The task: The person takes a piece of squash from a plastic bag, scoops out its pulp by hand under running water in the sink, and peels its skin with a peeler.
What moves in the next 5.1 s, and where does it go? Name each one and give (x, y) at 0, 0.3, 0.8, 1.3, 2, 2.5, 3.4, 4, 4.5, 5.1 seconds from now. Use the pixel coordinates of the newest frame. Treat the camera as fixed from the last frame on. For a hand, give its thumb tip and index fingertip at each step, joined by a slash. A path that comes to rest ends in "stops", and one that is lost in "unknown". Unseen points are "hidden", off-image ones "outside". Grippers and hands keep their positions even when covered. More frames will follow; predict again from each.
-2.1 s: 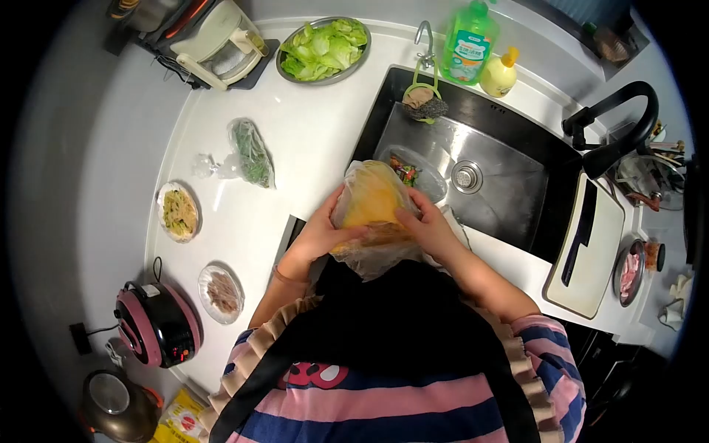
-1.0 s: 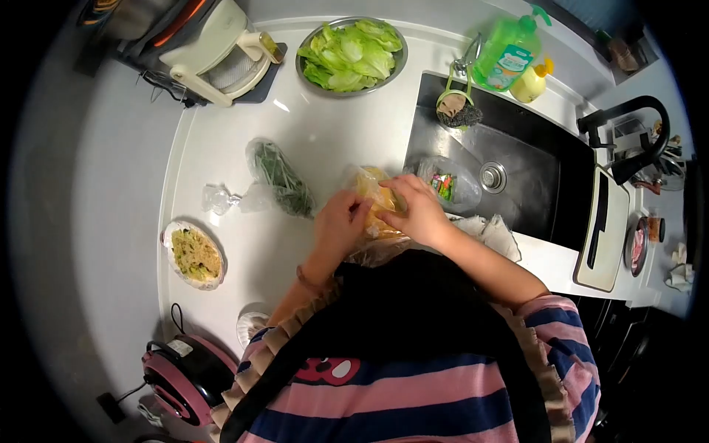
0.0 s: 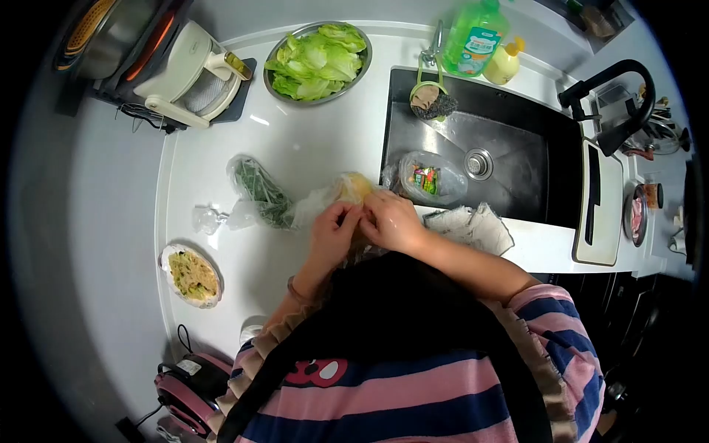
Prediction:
clear plastic squash bag: (338, 193) (335, 194) (340, 202) (329, 207) (334, 206) (339, 204) (343, 206) (349, 201) (347, 214) (354, 214)
left hand: (357, 208)/(357, 213) (367, 216)/(359, 213) (363, 225)/(355, 226) (354, 220)/(354, 223) (369, 230)/(358, 231) (367, 228)/(362, 235) (374, 229)/(372, 233) (350, 222)/(341, 224) (303, 211)/(297, 208) (314, 216)/(305, 204)
right hand: (365, 218)/(371, 213) (371, 214)/(374, 205) (372, 227)/(375, 218) (369, 228)/(374, 224) (370, 220)/(372, 212) (369, 239)/(374, 228) (377, 230)/(381, 233) (388, 234)/(397, 231) (410, 238)/(421, 239) (422, 237)/(431, 235)

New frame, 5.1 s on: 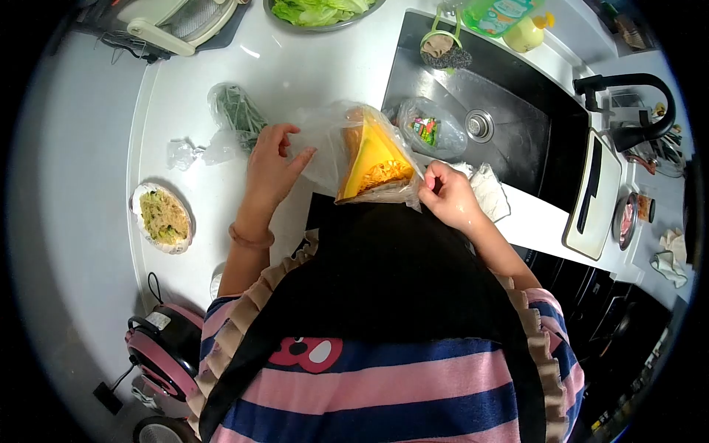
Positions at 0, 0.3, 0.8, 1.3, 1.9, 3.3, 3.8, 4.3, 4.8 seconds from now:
cut piece of orange squash: (371, 164) (373, 163) (363, 161) (351, 158) (350, 159) (404, 183) (398, 177) (378, 138) (354, 100)
clear plastic squash bag: (349, 152) (360, 148) (364, 157) (353, 158) (353, 154) (428, 185) (419, 155) (440, 125) (440, 106)
left hand: (303, 150)/(294, 135) (343, 185)/(343, 161) (349, 196)/(346, 165) (329, 178)/(339, 170) (325, 171)/(335, 170) (391, 123)/(401, 114) (394, 149)/(392, 111) (324, 90)/(365, 87) (295, 83)/(345, 66)
right hand: (423, 188)/(434, 187) (419, 193)/(431, 191) (409, 197)/(408, 181) (404, 178)/(404, 164) (401, 168)/(403, 157) (414, 107)/(398, 119) (431, 112)/(419, 114) (471, 82)/(456, 89) (479, 124)/(471, 119)

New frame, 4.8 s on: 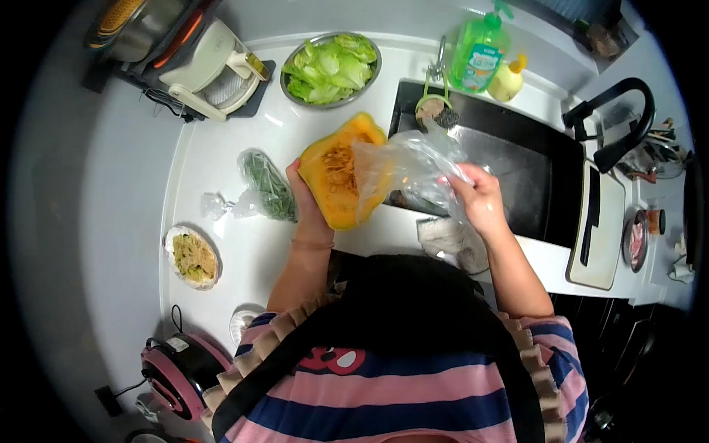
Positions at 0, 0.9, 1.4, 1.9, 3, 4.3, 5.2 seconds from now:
cut piece of orange squash: (342, 171) (382, 160) (391, 143) (401, 130) (401, 118) (410, 131) (394, 133)
clear plastic squash bag: (413, 168) (438, 147) (443, 141) (441, 139) (452, 109) (443, 152) (434, 180)
left hand: (300, 158)/(338, 143) (338, 134)/(373, 123) (356, 128)/(374, 120) (357, 114)/(383, 104) (343, 101)/(377, 82) (363, 117)/(386, 107) (341, 116)/(364, 105)
right hand: (447, 179)/(440, 176) (444, 195)/(434, 172) (407, 170)/(422, 146) (405, 176)/(417, 172) (458, 135)/(458, 128) (435, 159)/(442, 169) (427, 166)/(436, 174)

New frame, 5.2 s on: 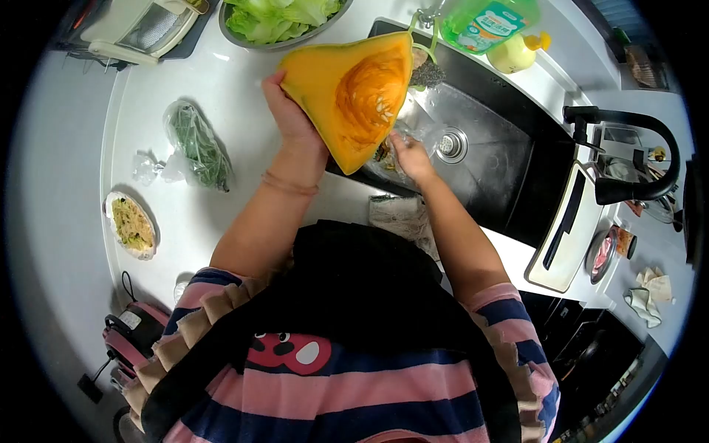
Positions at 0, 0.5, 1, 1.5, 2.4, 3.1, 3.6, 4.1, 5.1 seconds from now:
cut piece of orange squash: (353, 96) (345, 98) (360, 101) (371, 99) (381, 83) (357, 86) (282, 142) (291, 159) (284, 130)
clear plastic squash bag: (399, 146) (412, 136) (434, 128) (429, 111) (435, 126) (435, 141) (407, 124) (383, 153) (387, 147)
left hand: (281, 69)/(317, 53) (279, 76)/(315, 60) (290, 80)/(329, 63) (314, 75)/(354, 65) (298, 54)/(344, 36) (272, 59)/(319, 33) (222, 129)/(253, 107) (229, 146)/(260, 127) (224, 131)/(248, 114)
right hand: (393, 130)/(403, 137) (407, 133)/(406, 136) (467, 111)/(459, 103) (386, 138)/(392, 134) (411, 133)/(410, 129) (459, 113)/(448, 118) (408, 124)/(408, 115) (380, 166)/(379, 150) (404, 153)/(396, 146)

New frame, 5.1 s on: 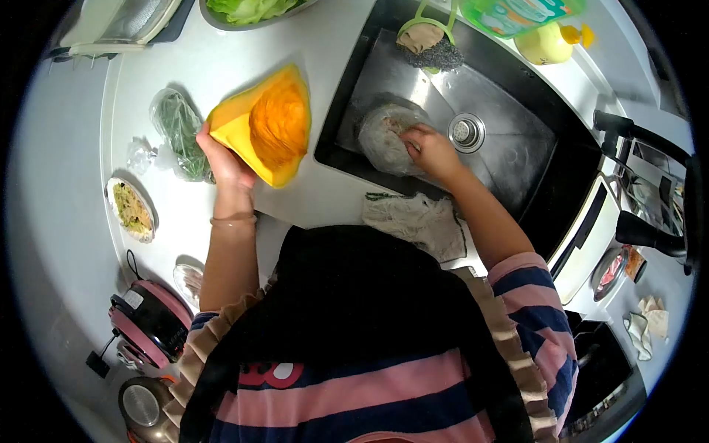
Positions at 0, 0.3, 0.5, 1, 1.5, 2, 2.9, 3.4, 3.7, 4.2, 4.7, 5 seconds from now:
clear plastic squash bag: (391, 135) (395, 136) (392, 135) (401, 138) (401, 138) (401, 138) (401, 138) (392, 138) (397, 122) (414, 99) (407, 102) (409, 100)
clear plastic container with food scraps: (393, 140) (393, 140) (393, 140) (393, 140) (393, 140) (393, 140) (393, 140) (390, 139) (394, 123) (408, 102) stops
left hand: (204, 125)/(232, 103) (204, 130)/(241, 136) (246, 190)/(263, 197) (388, 152)/(374, 125) (381, 157)/(363, 137) (382, 147)/(358, 124) (381, 149)/(358, 127) (377, 154)/(356, 128) (380, 128)/(363, 115) (378, 88)/(371, 79) (378, 94)/(369, 86) (379, 97)/(369, 90)
right hand: (409, 144)/(401, 135) (410, 172)/(400, 162) (407, 164)/(394, 148) (437, 97)/(436, 85) (416, 79)/(415, 70) (424, 90)/(425, 91) (427, 88)/(429, 92) (413, 127)/(414, 121) (410, 136)/(407, 128) (400, 167)/(393, 163) (360, 151)/(356, 146) (383, 169)/(382, 167)

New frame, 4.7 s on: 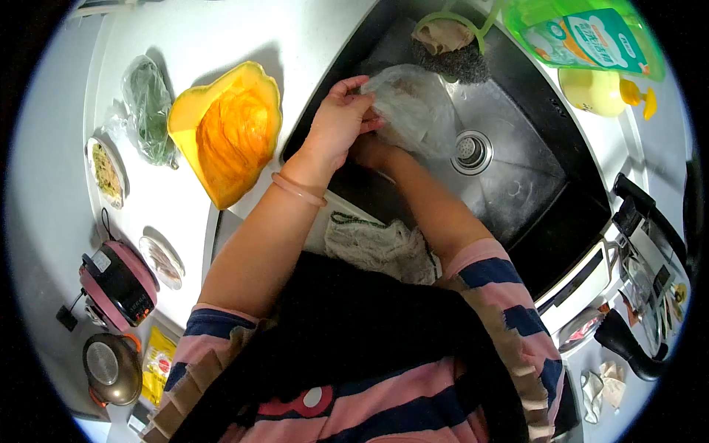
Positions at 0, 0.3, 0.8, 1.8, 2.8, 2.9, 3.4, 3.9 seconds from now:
clear plastic squash bag: (409, 109) (412, 107) (414, 109) (408, 105) (421, 106) (421, 107) (421, 108) (392, 122)
clear plastic container with food scraps: (404, 107) (407, 105) (410, 107) (406, 99) (418, 104) (418, 105) (418, 106) (391, 122)
left hand: (373, 95)/(367, 82) (373, 99)/(366, 86) (378, 103)/(367, 89) (389, 100)/(374, 78) (389, 103)/(381, 85) (391, 103)/(382, 86) (390, 105)/(383, 89) (360, 131)/(352, 104)
right hand: (349, 146)/(345, 140) (367, 175)/(367, 172) (374, 192)/(373, 186) (423, 105)/(415, 104) (390, 125)/(374, 127) (392, 114)/(376, 113) (391, 125)/(384, 120) (410, 145)/(399, 129)

